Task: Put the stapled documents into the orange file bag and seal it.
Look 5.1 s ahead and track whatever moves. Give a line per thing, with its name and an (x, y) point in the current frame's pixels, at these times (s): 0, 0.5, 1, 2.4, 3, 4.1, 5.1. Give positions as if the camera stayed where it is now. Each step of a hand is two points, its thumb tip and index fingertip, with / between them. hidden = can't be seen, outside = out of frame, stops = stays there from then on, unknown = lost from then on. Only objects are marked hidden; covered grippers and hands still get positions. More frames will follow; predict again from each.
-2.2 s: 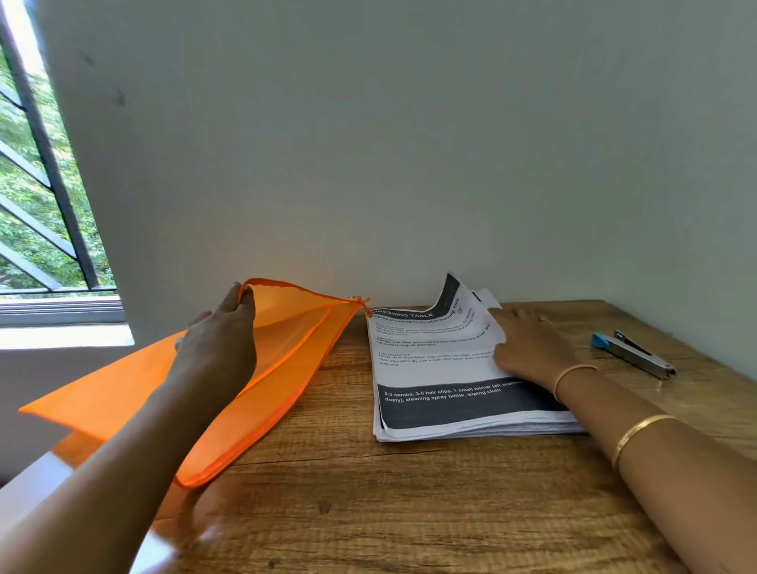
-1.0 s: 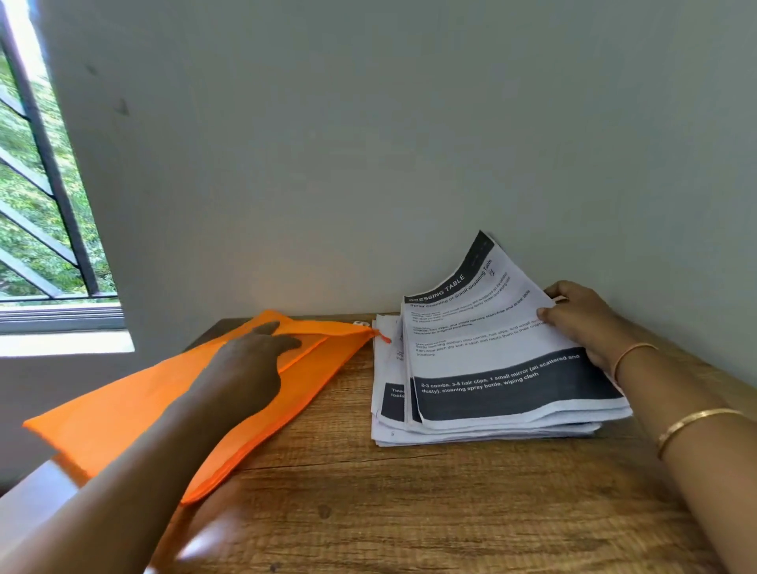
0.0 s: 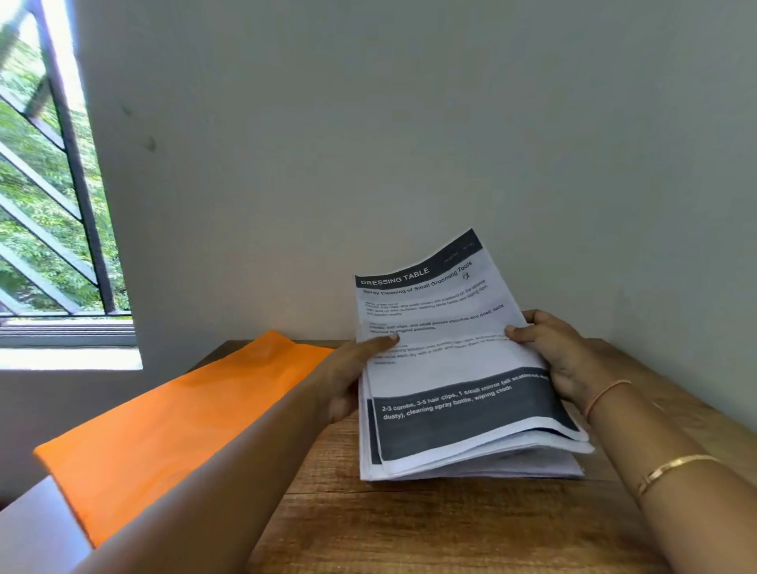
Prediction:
orange zip file bag: (201, 420) (201, 420) (201, 420) (211, 426) (210, 390) (190, 424) (220, 394)
stapled documents headed Dressing Table: (450, 355) (428, 361) (421, 352) (429, 327) (429, 346) (347, 365) (290, 400)
left hand: (401, 343)/(406, 343) (374, 361)/(391, 339) (364, 330)/(364, 312) (313, 382)/(290, 360) (230, 331)/(235, 321) (264, 352)/(295, 322) (269, 322)/(285, 286)
right hand: (504, 334)/(506, 325) (469, 328)/(465, 330) (465, 335)/(453, 318) (468, 344)/(459, 335) (494, 383)/(461, 381) (402, 385)/(394, 371) (332, 380)/(322, 379)

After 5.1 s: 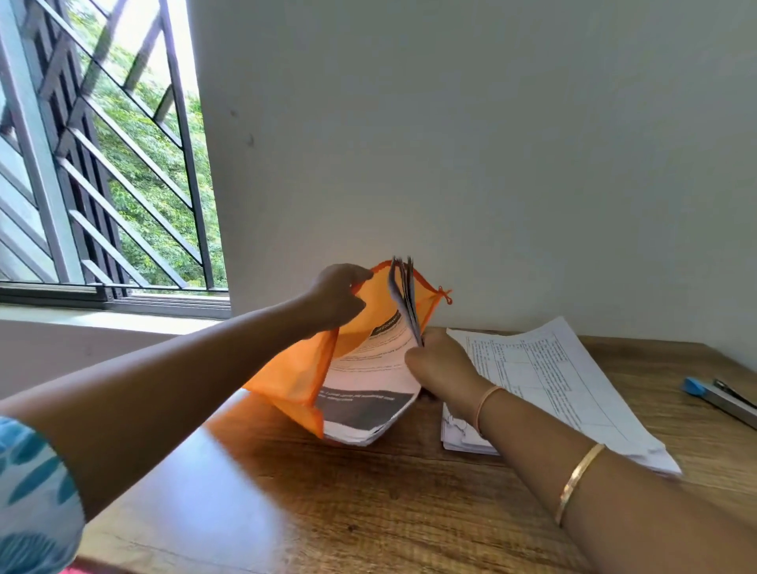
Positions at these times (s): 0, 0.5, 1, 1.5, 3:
orange zip file bag: (313, 361) (329, 370) (332, 388) (311, 382) (328, 369)
stapled documents headed Dressing Table: (373, 373) (381, 341) (393, 349) hidden hidden
stapled documents with printed table: (544, 385) (544, 385) (544, 385) (544, 385) (570, 387)
left hand: (356, 301)/(369, 269) (380, 317)/(392, 284) (385, 336)/(401, 308) (414, 383)/(407, 379) (494, 341)/(494, 329)
right hand: (412, 358)/(401, 356) (391, 341)/(380, 333) (368, 357)/(358, 360) (512, 348)/(502, 358) (557, 383)/(565, 362)

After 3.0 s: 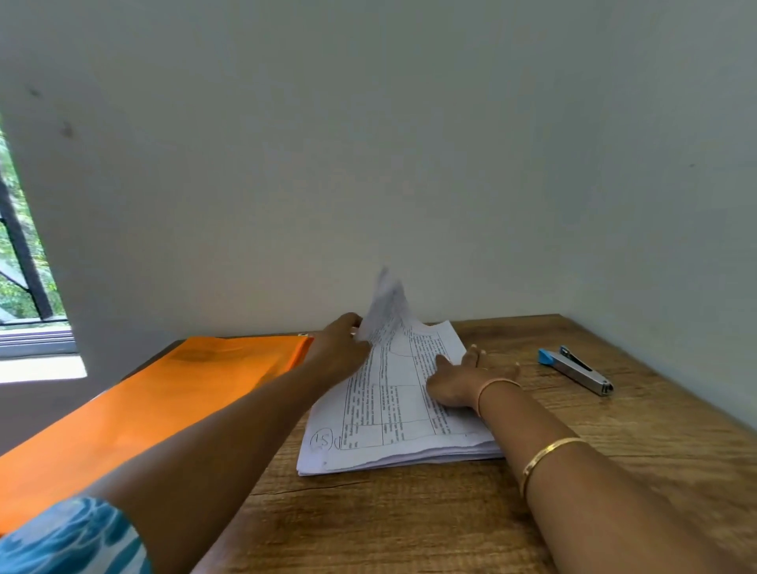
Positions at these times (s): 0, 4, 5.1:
orange zip file bag: (172, 402) (155, 434) (176, 401)
stapled documents with printed table: (393, 391) (140, 421) hidden
left hand: (367, 339)/(369, 327) (194, 357)/(225, 330) (265, 394)/(265, 390)
right hand: (431, 374)/(441, 350) (281, 374)/(274, 354) (362, 347)/(355, 357)

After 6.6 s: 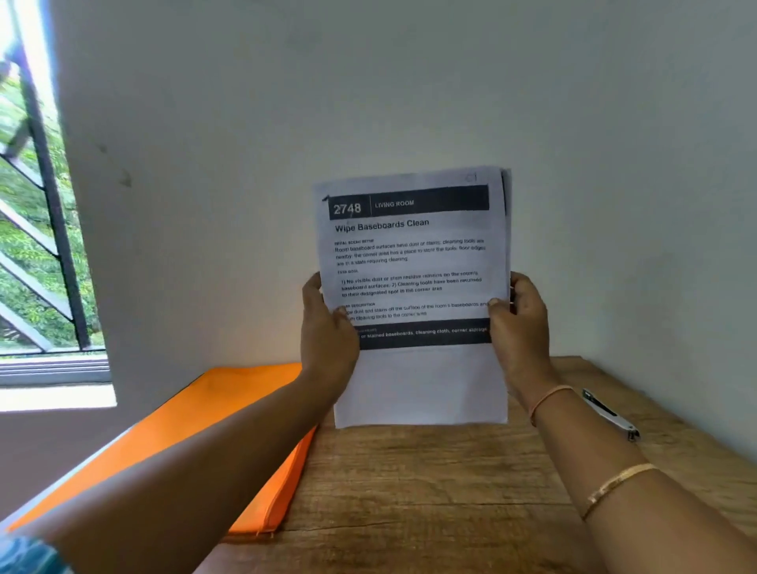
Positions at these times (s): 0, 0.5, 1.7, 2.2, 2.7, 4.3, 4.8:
orange zip file bag: (201, 426) (201, 426) (186, 449) (172, 454) (155, 460) hidden hidden
stapled documents headed Wipe Baseboards Clean: (418, 302) (413, 336) (290, 476) (263, 444) (201, 448) hidden hidden
left hand: (335, 312)/(327, 273) (354, 346)/(348, 313) (240, 380)/(261, 355) unknown
right hand: (494, 299)/(487, 276) (460, 328)/(457, 324) (391, 433)/(378, 431) (373, 416)/(368, 414) (355, 407)/(347, 398) unknown

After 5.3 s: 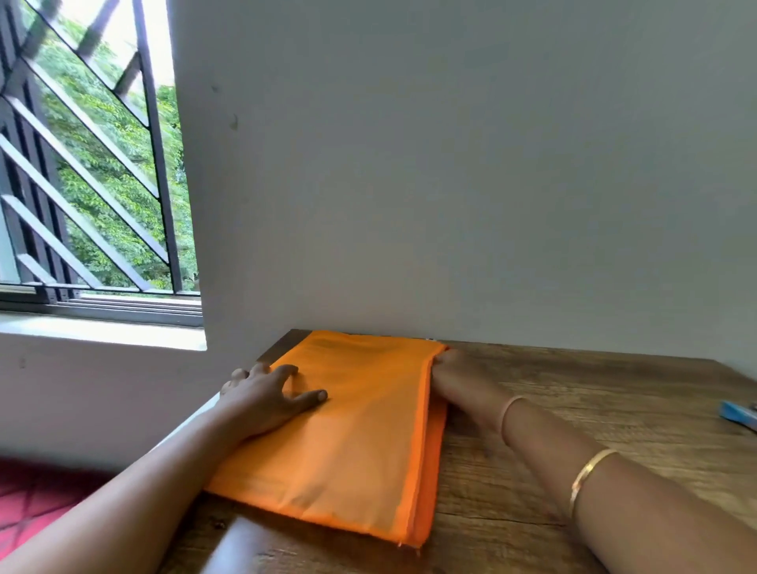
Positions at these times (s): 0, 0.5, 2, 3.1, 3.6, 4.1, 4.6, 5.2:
orange zip file bag: (343, 420) (357, 409) (445, 402) (464, 405) (460, 402) (438, 399) stops
left hand: (327, 393)/(299, 366) (509, 427)/(448, 387) (415, 439)/(398, 401) (653, 485)/(616, 465) (589, 447)/(570, 451) (586, 421)/(569, 432) (582, 429)/(544, 428) (579, 412)/(558, 426)
right hand: (413, 367)/(406, 375) (519, 354)/(502, 348) (522, 445)/(504, 402) (575, 409)/(577, 424) (594, 429)/(620, 481) (571, 448)/(592, 462) (581, 442)/(612, 462) (599, 441)/(623, 455)

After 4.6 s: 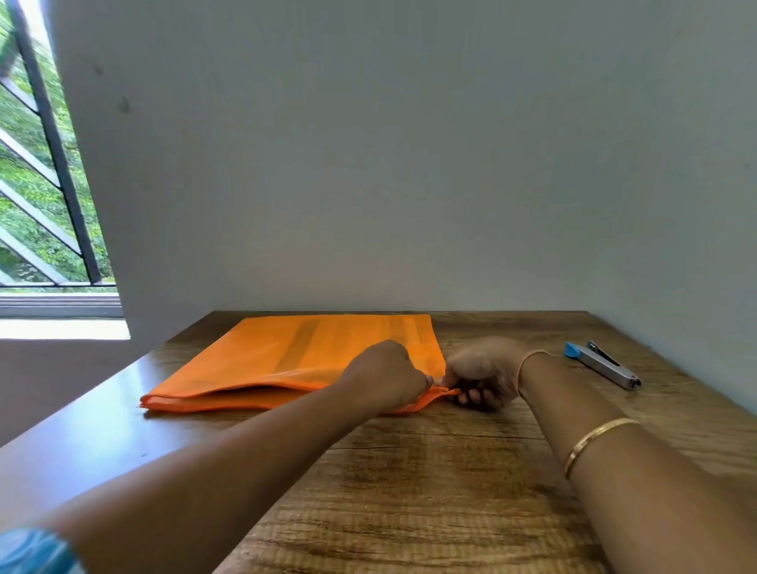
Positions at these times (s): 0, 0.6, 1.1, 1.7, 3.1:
orange zip file bag: (313, 355) (317, 353) (356, 348) (329, 362) (399, 395)
left hand: (431, 370)/(407, 373) (432, 357)/(421, 371) (339, 357)/(321, 370) (168, 423)/(148, 441) (405, 376)/(401, 375)
right hand: (440, 383)/(454, 395) (453, 380)/(462, 388) (485, 376)/(472, 372) (490, 373)/(476, 379) (385, 398)/(393, 360)

